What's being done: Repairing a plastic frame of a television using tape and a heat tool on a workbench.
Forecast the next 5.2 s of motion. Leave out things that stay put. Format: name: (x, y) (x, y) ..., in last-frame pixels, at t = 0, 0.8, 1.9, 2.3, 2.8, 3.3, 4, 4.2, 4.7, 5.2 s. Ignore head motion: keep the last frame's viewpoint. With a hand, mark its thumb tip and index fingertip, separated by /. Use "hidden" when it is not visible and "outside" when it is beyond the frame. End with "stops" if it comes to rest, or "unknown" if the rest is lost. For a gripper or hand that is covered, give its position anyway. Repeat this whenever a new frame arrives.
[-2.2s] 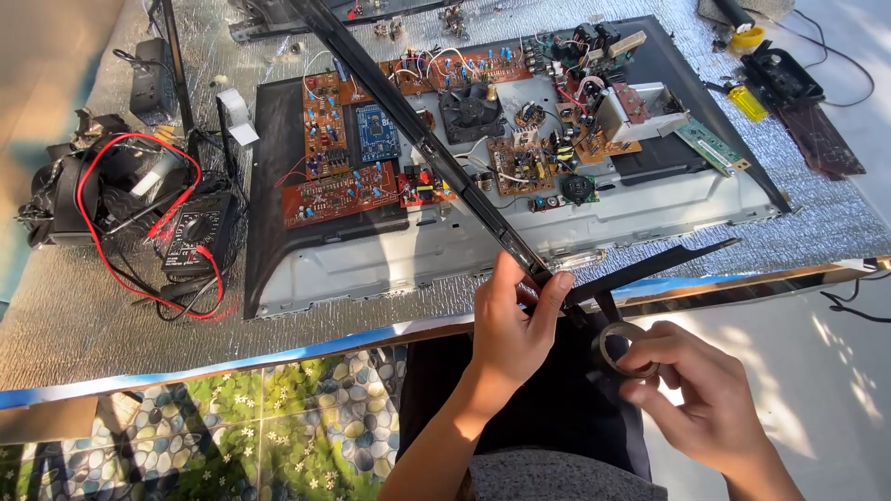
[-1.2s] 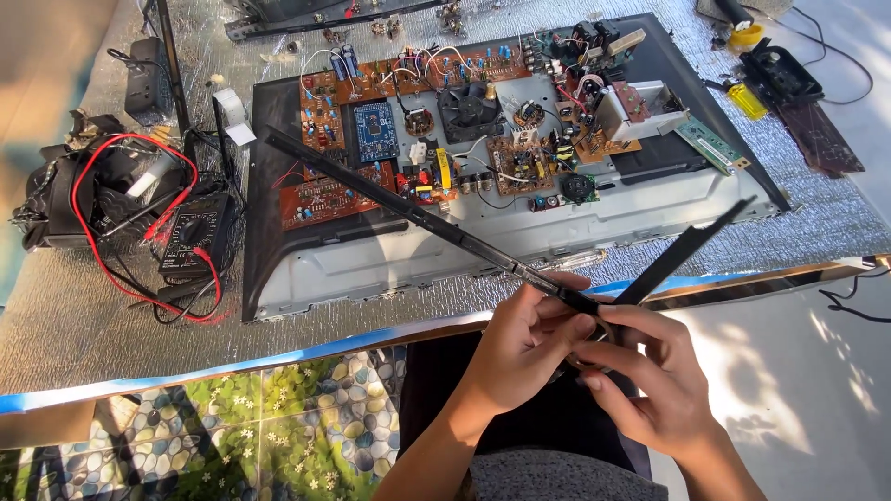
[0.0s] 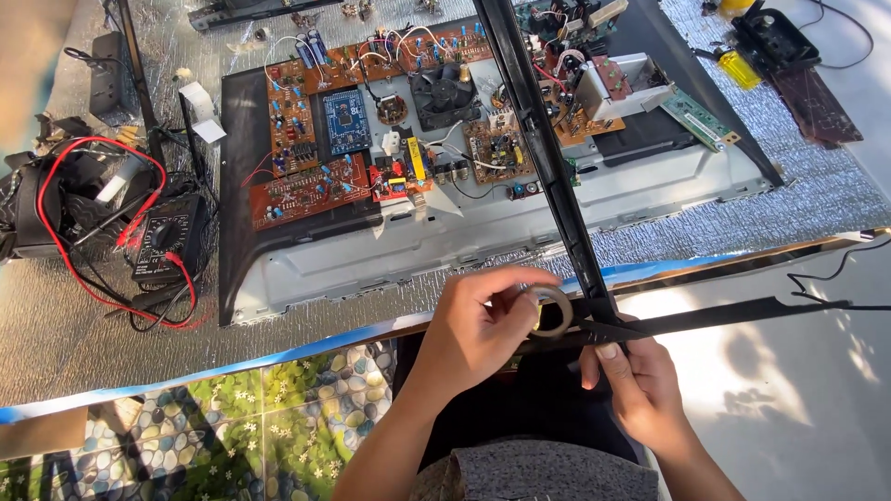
cross-shaped black plastic frame strips: (564, 209) (467, 256) (491, 235) (456, 385) (430, 235) (451, 205) (462, 210) (467, 217) (477, 211) (498, 208)
roll of black tape: (547, 312) (590, 307) (605, 312) (631, 341) (636, 348) (611, 332) (567, 308) (561, 313) (543, 299) (546, 309)
left hand: (530, 296)/(563, 291) (600, 269)/(586, 309) (592, 341)/(601, 283) (613, 391)/(597, 319) (563, 328)/(537, 303) (538, 264)/(540, 264) (560, 251)/(560, 250) (566, 262)/(564, 255) (590, 283)/(577, 262) (558, 296)/(554, 288)
right hand: (604, 344)/(578, 360) (592, 362)/(585, 403) (651, 315)/(599, 325) (648, 333)/(623, 343) (635, 324)/(643, 365) (630, 317)/(611, 364) (554, 324)/(564, 310) (564, 320)/(552, 323) (613, 288)/(583, 277) (608, 284)/(594, 310)

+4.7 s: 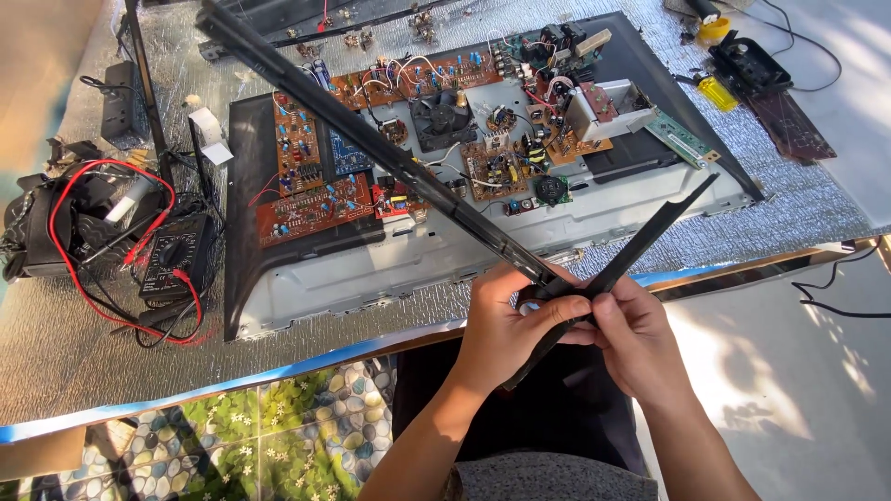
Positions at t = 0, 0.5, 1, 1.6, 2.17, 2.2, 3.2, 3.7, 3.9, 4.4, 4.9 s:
cross-shaped black plastic frame strips: (471, 223) (491, 220) (471, 263) (463, 307) (466, 300) (466, 304) (483, 255) (467, 249) (470, 239) (526, 218) (574, 197)
roll of black tape: (535, 303) (538, 314) (514, 281) (541, 288) (577, 282) (584, 289) (553, 284) hidden hidden hidden hidden
left hand: (578, 288)/(565, 268) (549, 302)/(546, 295) (513, 261)/(528, 262) (525, 273)/(537, 262) (563, 271)/(577, 261) (571, 274)/(589, 263) (516, 299)/(516, 241) (634, 253)/(623, 244) (661, 266)/(601, 269) (659, 256)/(642, 252) (619, 366)/(611, 364)
right hand: (601, 294)/(573, 284) (597, 290)/(585, 317) (574, 301)/(576, 336) (608, 349)/(601, 373) (595, 350)/(603, 377) (594, 350)/(604, 377) (624, 338)/(627, 318) (620, 349)/(626, 326) (626, 354)/(631, 330) (630, 324)/(637, 325) (637, 277)/(653, 304)

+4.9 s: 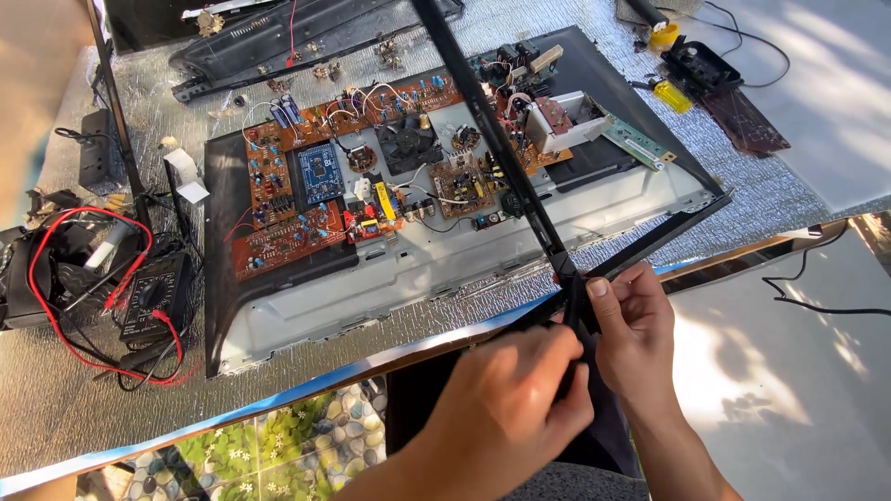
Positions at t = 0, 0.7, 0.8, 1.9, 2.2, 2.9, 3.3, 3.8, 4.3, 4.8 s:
cross-shaped black plastic frame strips: (532, 209) (604, 214) (567, 225) (621, 243) (517, 242) (428, 387) (513, 448) (531, 469) (524, 478) (535, 477)
roll of black tape: hidden (522, 319) (517, 309) (535, 338) (518, 354) (497, 359) (506, 381) (505, 387) (511, 399) (509, 420)
left hand: (575, 371)/(567, 369) (525, 330)/(549, 325) (540, 328)/(540, 316) (568, 369)/(542, 302) (550, 364)/(525, 330) (520, 369)/(510, 357) (514, 403)/(499, 395) (527, 414)/(511, 392) (541, 406)/(534, 379) (526, 407)/(516, 411)
right hand: (598, 282)/(615, 306) (605, 299)/(605, 280) (593, 303)/(595, 286) (578, 330)/(563, 323) (575, 312)/(542, 327) (542, 387)/(546, 360) (542, 393)/(536, 371) (590, 397)/(542, 387) (545, 414)/(538, 413) (541, 431)/(551, 429)

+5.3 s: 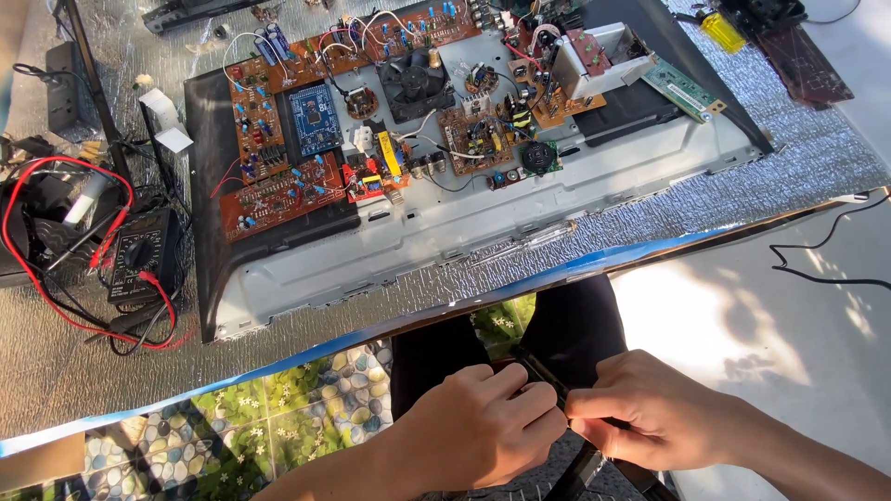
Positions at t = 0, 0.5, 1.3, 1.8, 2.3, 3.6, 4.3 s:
cross-shaped black plastic frame strips: (578, 466) (632, 441) (704, 368) (762, 239) (674, 179) (565, 187) (504, 151)
roll of black tape: hidden hidden (791, 102) (772, 96) (756, 91) stops
left hand: (546, 415)/(528, 428) (461, 365)/(438, 370) (795, 134)/(804, 86) (813, 116)/(863, 31) (684, 336)/(670, 286) (536, 307)/(530, 332) (561, 292)/(569, 289)
right hand: (575, 421)/(599, 438) (630, 388)/(645, 410) (745, 367)/(678, 364) (877, 345)/(753, 335) (789, 274)/(651, 274) (621, 284)/(609, 270) (583, 242)/(564, 234)

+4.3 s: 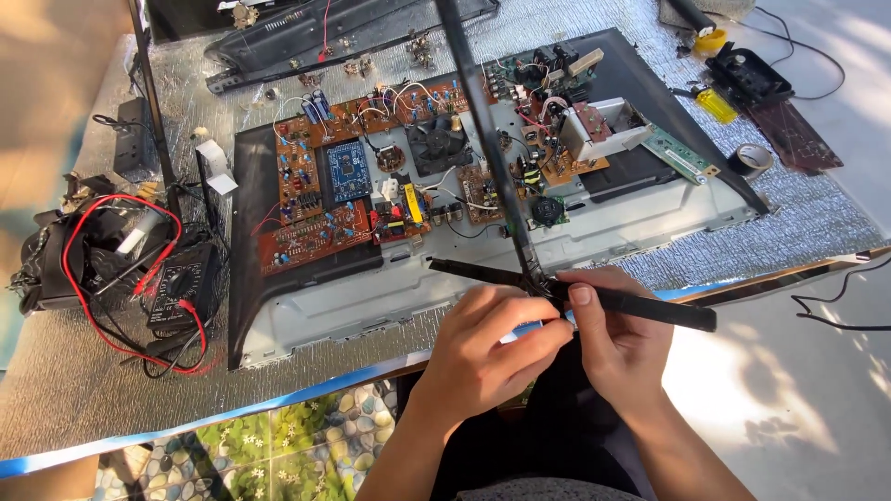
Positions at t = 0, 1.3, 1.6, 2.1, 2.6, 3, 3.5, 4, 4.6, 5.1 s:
cross-shaped black plastic frame strips: (510, 206) (444, 45) (434, 21) (473, 46) (474, 58) (482, 51) (499, 51) (511, 29) (498, 21) (531, 24)
left hand: (559, 330)/(566, 329) (516, 95)/(504, 108) (499, 49)/(505, 39) (473, 129)/(458, 98) (460, 137)/(452, 96) (471, 127)/(460, 101) (481, 127)/(472, 104) (441, 122)/(341, 60) (436, 127)/(429, 101) (466, 139)/(454, 106)
right hand: (581, 288)/(564, 280) (543, 125)/(549, 113) (534, 70)/(534, 69) (551, 92)/(545, 103) (507, 130)/(494, 170) (511, 126)/(502, 160) (523, 126)/(507, 164) (515, 112)/(505, 153) (514, 120)/(500, 160) (535, 116)/(514, 143)

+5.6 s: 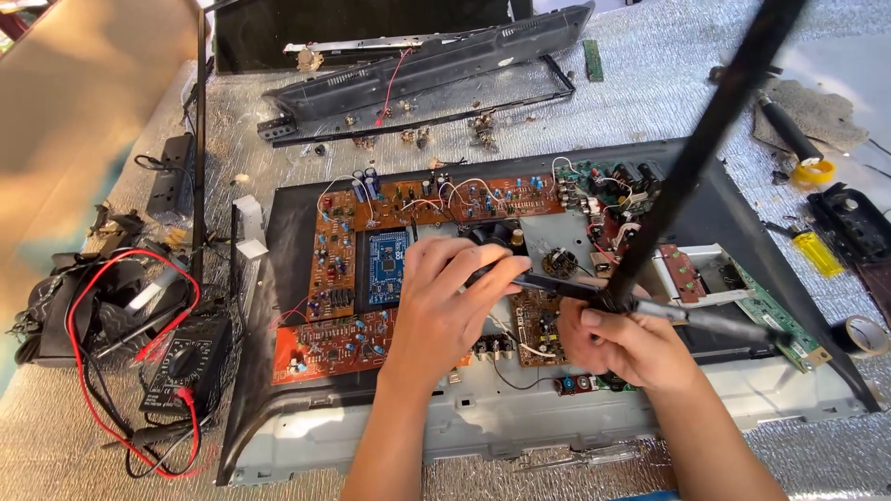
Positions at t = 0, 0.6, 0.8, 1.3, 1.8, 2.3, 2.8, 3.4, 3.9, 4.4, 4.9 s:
cross-shaped black plastic frame strips: (661, 216) (840, 179) (815, 167) (538, 235) (557, 249) (459, 72) (452, 49) (797, 73) (741, 97) (770, 83) (816, 94)
left hand: (515, 274)/(522, 266) (484, 262)/(454, 216) (485, 273)/(446, 221) (364, 254)/(360, 211) (443, 277)/(345, 196) (443, 252)/(458, 211) (528, 302)/(564, 275) (542, 304)/(551, 282) (542, 304)/(552, 287) stops
right hand: (588, 311)/(592, 344) (708, 232)/(728, 286) (709, 224)/(701, 253) (661, 262)/(680, 245) (705, 253)/(706, 244) (674, 246)/(666, 229) (535, 330)/(495, 304) (817, 186)/(812, 223) (775, 178)/(781, 214) (792, 171)/(797, 208) (844, 198)/(829, 235)

